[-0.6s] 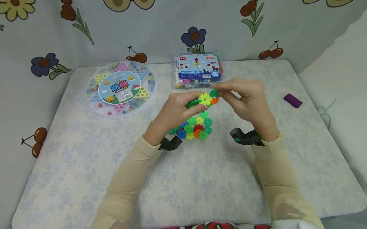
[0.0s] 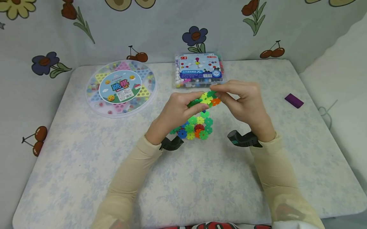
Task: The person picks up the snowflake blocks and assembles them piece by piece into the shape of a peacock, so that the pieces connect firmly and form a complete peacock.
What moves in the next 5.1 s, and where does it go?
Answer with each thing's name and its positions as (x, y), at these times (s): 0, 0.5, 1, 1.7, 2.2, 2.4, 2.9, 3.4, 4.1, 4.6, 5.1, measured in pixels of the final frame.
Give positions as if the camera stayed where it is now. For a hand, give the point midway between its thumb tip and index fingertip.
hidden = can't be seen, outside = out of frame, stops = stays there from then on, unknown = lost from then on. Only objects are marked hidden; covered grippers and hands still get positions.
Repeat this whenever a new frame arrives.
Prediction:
multicolored snowflake block assembly: (204, 101) (190, 88) (187, 91) (189, 87) (195, 91) (194, 93) (193, 92) (198, 98) (194, 92) (198, 93) (201, 96)
dark green snowflake block: (212, 94) (188, 70) (182, 72) (186, 71) (186, 76) (186, 78) (185, 73) (194, 83) (184, 81) (185, 80) (186, 86)
green snowflake block: hidden (205, 115) (204, 115) (208, 98) (210, 92) (209, 94) (209, 97) (209, 104) (209, 90) stops
left hand: (210, 104) (192, 82) (187, 78) (190, 79) (199, 90) (202, 93) (198, 91) (203, 100) (200, 92) (203, 96) (201, 98)
right hand: (217, 92) (215, 86) (208, 116) (211, 101) (213, 94) (212, 97) (214, 100) (212, 105) (213, 92) (216, 90) (217, 89)

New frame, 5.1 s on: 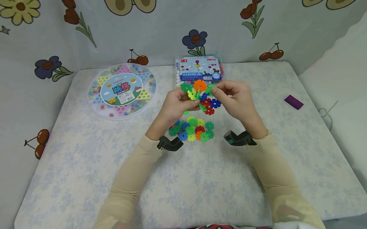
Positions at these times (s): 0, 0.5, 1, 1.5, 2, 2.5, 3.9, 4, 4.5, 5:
multicolored snowflake block assembly: (201, 97) (199, 91) (195, 89) (171, 76) (173, 81) (178, 82) (182, 81) (183, 81) (185, 82) (170, 80)
dark green snowflake block: (186, 88) (186, 84) (180, 84) (154, 76) (154, 82) (162, 86) (163, 85) (164, 85) (166, 84) (151, 84)
green snowflake block: (210, 90) (210, 85) (204, 83) (173, 68) (169, 74) (172, 75) (182, 70) (183, 71) (189, 71) (164, 71)
light green snowflake block: hidden (191, 130) (191, 130) (189, 128) (200, 99) (204, 91) (208, 89) (209, 89) (207, 91) (192, 85)
left hand: (201, 99) (196, 85) (197, 92) (174, 78) (179, 84) (185, 82) (192, 87) (193, 88) (196, 91) (181, 83)
right hand: (216, 91) (212, 88) (214, 85) (190, 130) (201, 102) (204, 89) (212, 84) (211, 85) (209, 86) (194, 107)

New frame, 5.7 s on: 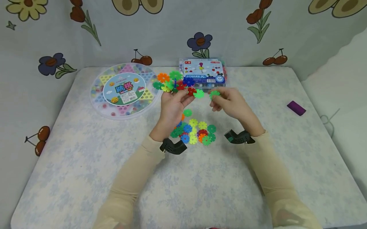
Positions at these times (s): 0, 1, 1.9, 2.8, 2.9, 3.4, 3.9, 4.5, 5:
multicolored snowflake block assembly: (178, 84) (188, 93) (181, 89) (190, 89) (190, 89) (189, 89) (193, 90) (192, 95) (191, 96)
dark green snowflake block: (158, 85) (170, 91) (164, 93) (171, 88) (171, 87) (169, 87) (172, 88) (172, 93) (171, 95)
green snowflake block: (175, 76) (194, 88) (178, 79) (188, 78) (187, 78) (187, 79) (196, 82) (195, 87) (194, 88)
light green snowflake block: (199, 94) hidden (198, 93) (208, 97) (208, 97) (209, 94) hidden hidden hidden
green snowflake block: (214, 95) (208, 101) (200, 99) (209, 103) (208, 103) (209, 100) (213, 103) (211, 107) (208, 107)
yellow snowflake block: (194, 123) (194, 123) (194, 123) (194, 123) (195, 124) (225, 87) (216, 92) (213, 95) (211, 96)
left hand: (188, 86) (199, 91) (189, 91) (195, 94) (195, 93) (196, 87) (201, 92) (199, 97) (201, 95)

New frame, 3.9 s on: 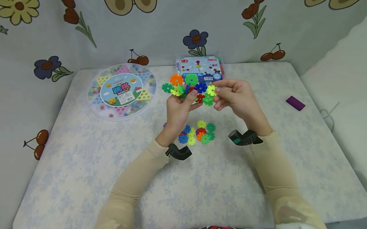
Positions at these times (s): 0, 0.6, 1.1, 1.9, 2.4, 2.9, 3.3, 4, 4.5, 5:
green snowflake block: (192, 80) (191, 86) (190, 87) (190, 86) (189, 85) (194, 88) (188, 83) (185, 83) (189, 85) (189, 86)
yellow snowflake block: (212, 90) (208, 94) (206, 94) (204, 93) (206, 93) (204, 99) (206, 93) (213, 88) (212, 97) (211, 95)
right hand: (215, 87) (212, 91) (210, 91) (210, 90) (211, 89) (210, 93) (210, 88) (214, 85) (213, 91) (214, 89)

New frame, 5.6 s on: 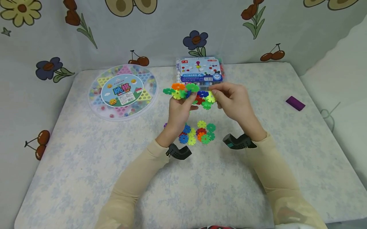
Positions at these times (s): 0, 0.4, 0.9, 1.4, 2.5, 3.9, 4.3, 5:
multicolored snowflake block assembly: (189, 94) (188, 93) (189, 97) (188, 99) (180, 92) (183, 91) (186, 92) (190, 93)
dark green snowflake block: (169, 91) (168, 90) (170, 96) (168, 105) (161, 91) (164, 85) (166, 84) (173, 81)
green snowflake block: (192, 88) (190, 86) (191, 90) (189, 96) (178, 82) (190, 83) (193, 86) (198, 87)
green snowflake block: (207, 105) (208, 105) (209, 104) hidden (198, 103) (199, 106) (200, 107) (200, 111)
yellow snowflake block: (210, 97) (212, 96) (210, 95) (208, 95) (198, 94) (200, 101) (202, 102) (205, 107)
light green snowflake block: (206, 139) (206, 139) (206, 139) (206, 139) (206, 139) (206, 97) (207, 100) (209, 103)
left hand: (196, 93) (197, 91) (198, 92) (198, 94) (186, 90) (190, 85) (193, 86) (200, 91)

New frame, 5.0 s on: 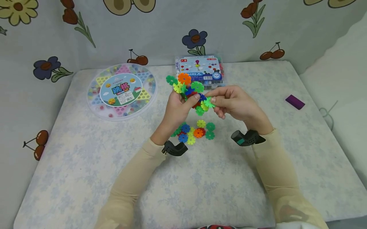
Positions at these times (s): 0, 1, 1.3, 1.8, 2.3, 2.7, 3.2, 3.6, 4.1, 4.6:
multicolored snowflake block assembly: (190, 93) (188, 94) (187, 95) (185, 93) (189, 95) (187, 96) (176, 89) (177, 90) (180, 89) (186, 90)
dark green snowflake block: (172, 80) (169, 80) (168, 82) (165, 80) (169, 80) (168, 81) (157, 78) (159, 77) (160, 76) (172, 76)
green snowflake block: (197, 87) (197, 88) (193, 87) (190, 85) (195, 90) (195, 90) (177, 78) (182, 77) (185, 78) (195, 83)
green snowflake block: (200, 111) (196, 112) (199, 115) (196, 114) (195, 116) (195, 114) (185, 111) (184, 111) (185, 111) hidden
yellow snowflake block: (204, 106) (203, 105) (205, 104) (202, 103) (202, 108) (202, 107) (191, 98) (193, 98) (194, 100) (199, 108)
light green snowflake block: (209, 103) (206, 101) (209, 99) (207, 100) (207, 104) (205, 103) (193, 93) (194, 93) (197, 94) (204, 102)
orange snowflake block: (198, 133) (198, 133) (198, 133) (198, 133) (198, 133) (198, 133) (198, 133) (195, 137) (196, 137) (208, 95)
left hand: (200, 90) (198, 89) (195, 92) (194, 90) (198, 91) (198, 92) (183, 82) (177, 79) (181, 79) (191, 86)
right hand: (210, 100) (209, 95) (211, 91) (212, 90) (212, 96) (212, 95) (202, 115) (202, 135) (201, 137) (214, 96)

